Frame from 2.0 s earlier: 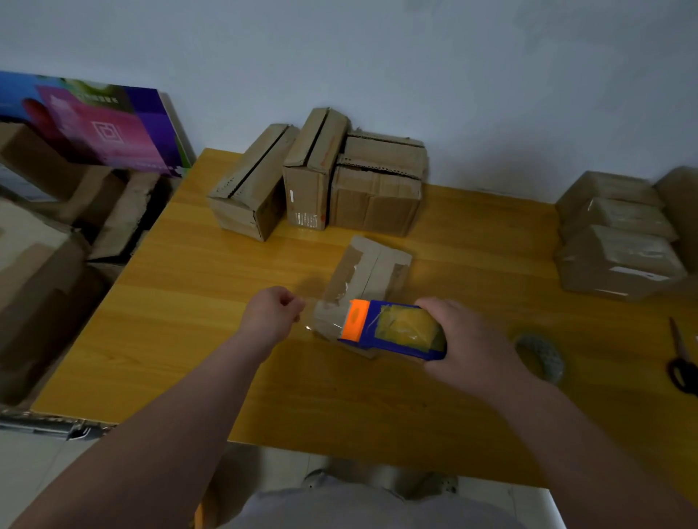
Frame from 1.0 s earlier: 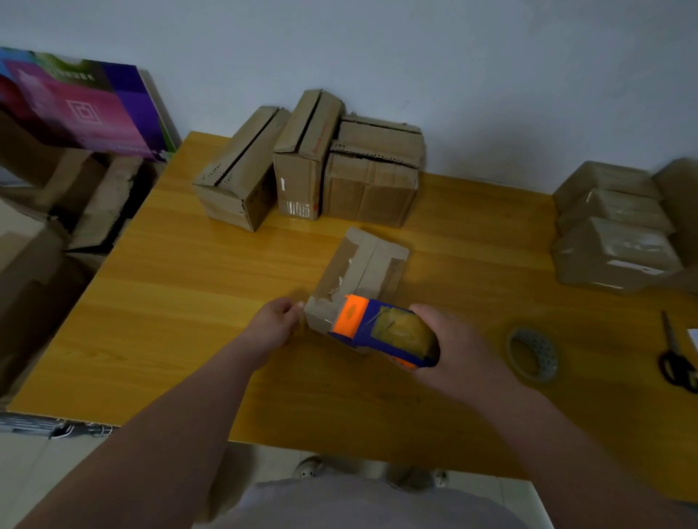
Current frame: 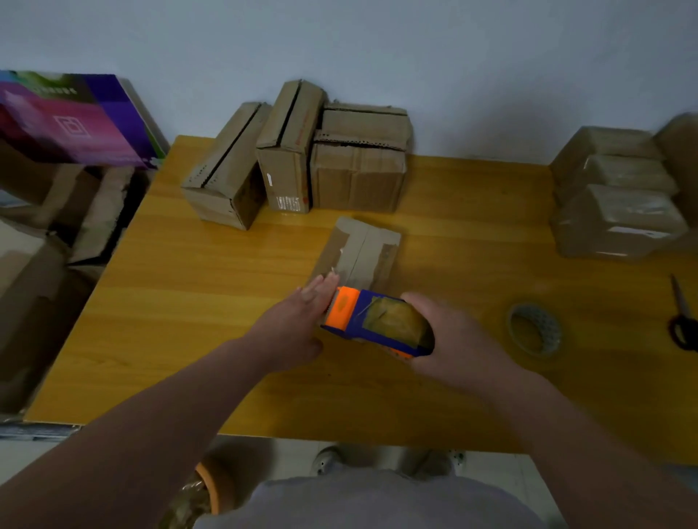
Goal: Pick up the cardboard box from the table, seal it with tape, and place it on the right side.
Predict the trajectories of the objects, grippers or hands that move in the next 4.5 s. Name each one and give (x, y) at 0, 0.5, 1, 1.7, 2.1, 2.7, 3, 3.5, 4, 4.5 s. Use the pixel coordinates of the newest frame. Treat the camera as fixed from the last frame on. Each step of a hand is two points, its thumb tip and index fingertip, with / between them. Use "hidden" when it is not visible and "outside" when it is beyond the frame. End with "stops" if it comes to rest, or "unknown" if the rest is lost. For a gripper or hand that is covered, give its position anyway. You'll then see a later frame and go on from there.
orange and blue tape dispenser: (378, 322) (459, 348) (435, 333) (469, 336) (459, 360) (453, 381) stops
small cardboard box with torn surface patches: (356, 267) (358, 277) (358, 277) (358, 273) (358, 262) (355, 310) (352, 308) (348, 310) (339, 314) (339, 308)
left hand: (319, 340)/(338, 269) (316, 345)/(342, 279) (323, 346)/(357, 290) (311, 332)/(336, 299) (344, 214)/(344, 226) (340, 257)/(332, 265) (337, 262)/(332, 261) (351, 267)/(352, 247) (307, 238)/(316, 235) (321, 292)/(302, 251)
right hand: (396, 354)/(393, 290) (454, 384)/(455, 319) (433, 345)/(424, 309) (450, 342)/(464, 298) (430, 364)/(440, 315) (378, 286)/(388, 268) (372, 284)/(387, 246) (373, 283)/(377, 238) (360, 301)/(361, 278) (334, 330)/(337, 318)

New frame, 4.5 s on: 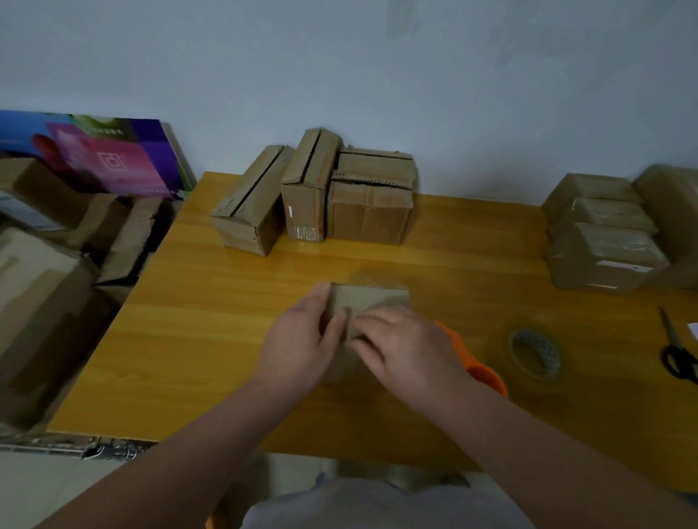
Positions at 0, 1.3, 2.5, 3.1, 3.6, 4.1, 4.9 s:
small cardboard box with torn surface patches: (360, 322) (370, 320) (369, 322) (375, 334) (383, 339) (390, 331) (377, 319)
left hand: (344, 308)/(327, 271) (369, 340)/(379, 321) (348, 279)/(342, 299) (329, 245)/(333, 275) (382, 254)/(366, 244) (399, 263)/(370, 237) (338, 348)/(333, 268)
right hand: (354, 343)/(357, 332) (396, 351)/(391, 289) (372, 248)/(360, 252) (351, 261)/(366, 281) (371, 266)/(369, 242) (414, 260)/(405, 243) (451, 375)/(458, 355)

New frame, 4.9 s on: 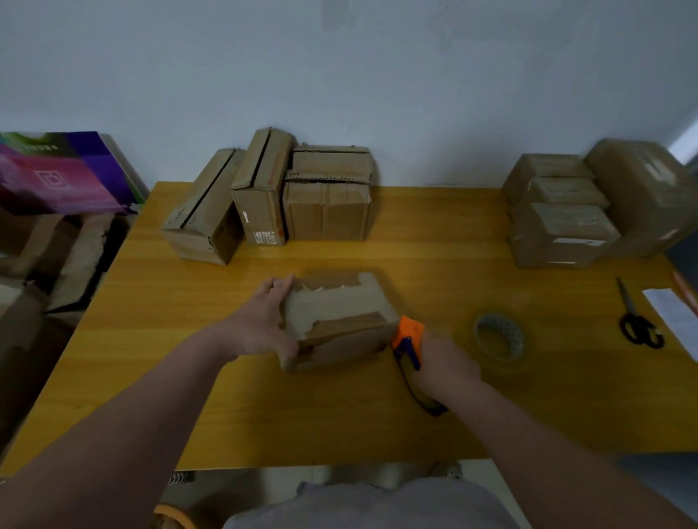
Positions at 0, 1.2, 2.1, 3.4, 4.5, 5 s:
orange and blue tape dispenser: (419, 360) (406, 294) (400, 324) (391, 335) (405, 344) (424, 352)
small cardboard box with torn surface patches: (338, 321) (337, 301) (337, 301) (337, 301) (348, 296) (351, 298)
left hand: (299, 355)/(291, 273) (333, 274)/(339, 288) (279, 315)/(279, 332) (295, 322)/(293, 306) (334, 384)/(349, 310) (335, 377)/(365, 317)
right hand: (417, 368)/(424, 347) (418, 333)/(411, 268) (421, 364)/(401, 296) (407, 362)/(393, 298) (402, 374)/(395, 307) (417, 375)/(397, 321)

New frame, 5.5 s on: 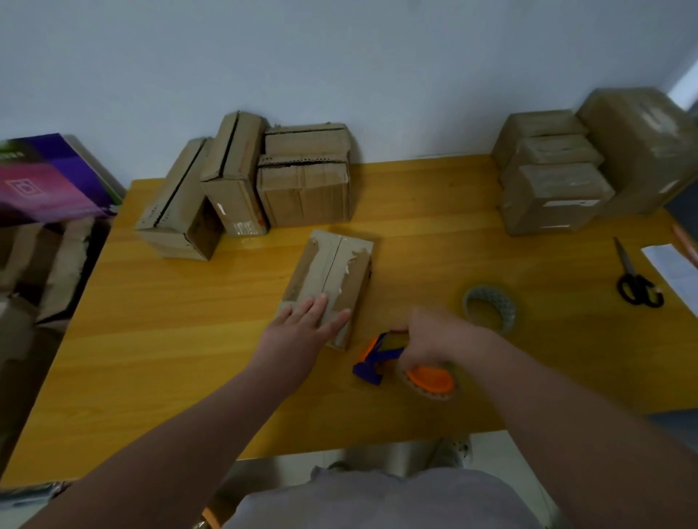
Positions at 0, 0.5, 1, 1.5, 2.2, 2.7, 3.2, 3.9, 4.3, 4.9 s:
orange and blue tape dispenser: (401, 360) (411, 335) (407, 356) (398, 384) stops
small cardboard box with torn surface patches: (327, 286) (326, 271) (316, 305) (304, 304) (297, 293) (304, 288) (308, 284) (289, 306) stops
left hand: (316, 334)/(348, 296) (303, 233)/(318, 233) (288, 262)/(289, 267) (265, 248)/(270, 243) (273, 344)/(278, 310) (287, 334)/(290, 290) (314, 311)/(311, 259) (251, 309)/(281, 283) (259, 308)/(280, 283) (259, 316)/(287, 284)
right hand: (397, 367)/(396, 336) (415, 349)/(419, 289) (389, 356)/(402, 302) (317, 324)/(329, 267) (300, 322)/(323, 276) (306, 319)/(324, 274) (331, 318)/(323, 273) (338, 281)/(337, 263) (306, 285)/(311, 271) (311, 269)/(324, 285)

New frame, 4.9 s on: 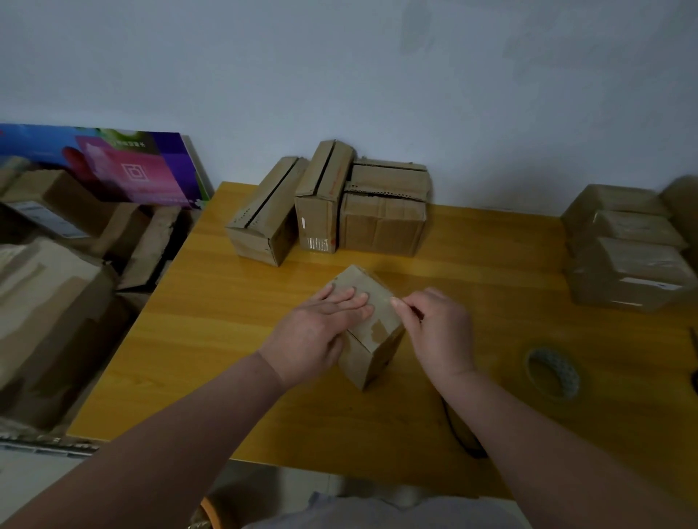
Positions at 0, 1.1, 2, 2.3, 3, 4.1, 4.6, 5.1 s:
small cardboard box with torn surface patches: (366, 325) (364, 326) (368, 328) (376, 331) (372, 333) (536, 211) (541, 211) (545, 217)
left hand: (340, 331)/(368, 306) (340, 331)/(361, 312) (336, 333)/(360, 309) (342, 335)/(367, 311) (375, 362)/(353, 268) (473, 205)/(455, 166) (425, 219)/(409, 189) (426, 222)/(411, 192)
right hand: (393, 297)/(402, 314) (381, 359)/(366, 268) (419, 388)/(384, 301) (429, 383)/(398, 321) (416, 355)/(403, 313) (573, 186)/(568, 208) (545, 206)/(590, 192) (531, 210)/(534, 185)

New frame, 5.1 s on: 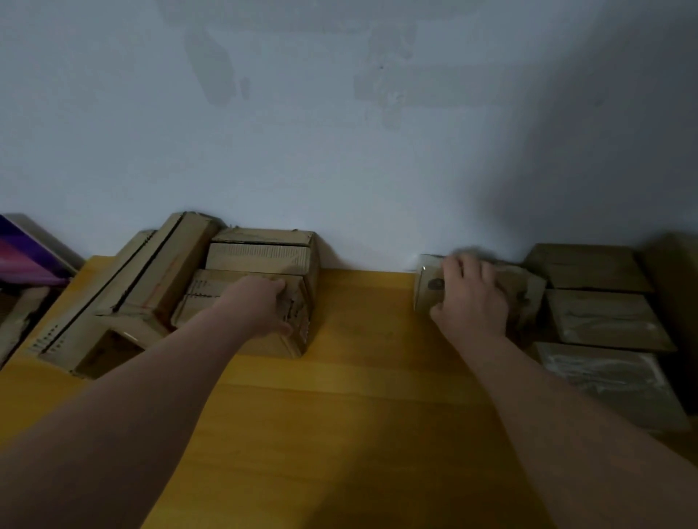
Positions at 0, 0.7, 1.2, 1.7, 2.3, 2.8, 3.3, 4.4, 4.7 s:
orange and blue tape dispenser: outside outside outside outside outside outside (187, 526) outside outside
creased cardboard box with ragged seam: (244, 312) (245, 311) (239, 378) (153, 525) outside outside outside outside outside
left hand: (292, 327)/(282, 279) (262, 339)/(278, 268) (282, 408)/(278, 319) outside/(212, 447) outside outside outside outside outside
right hand: (444, 298)/(446, 262) (451, 312)/(447, 300) (376, 418)/(377, 388) outside outside outside outside outside outside

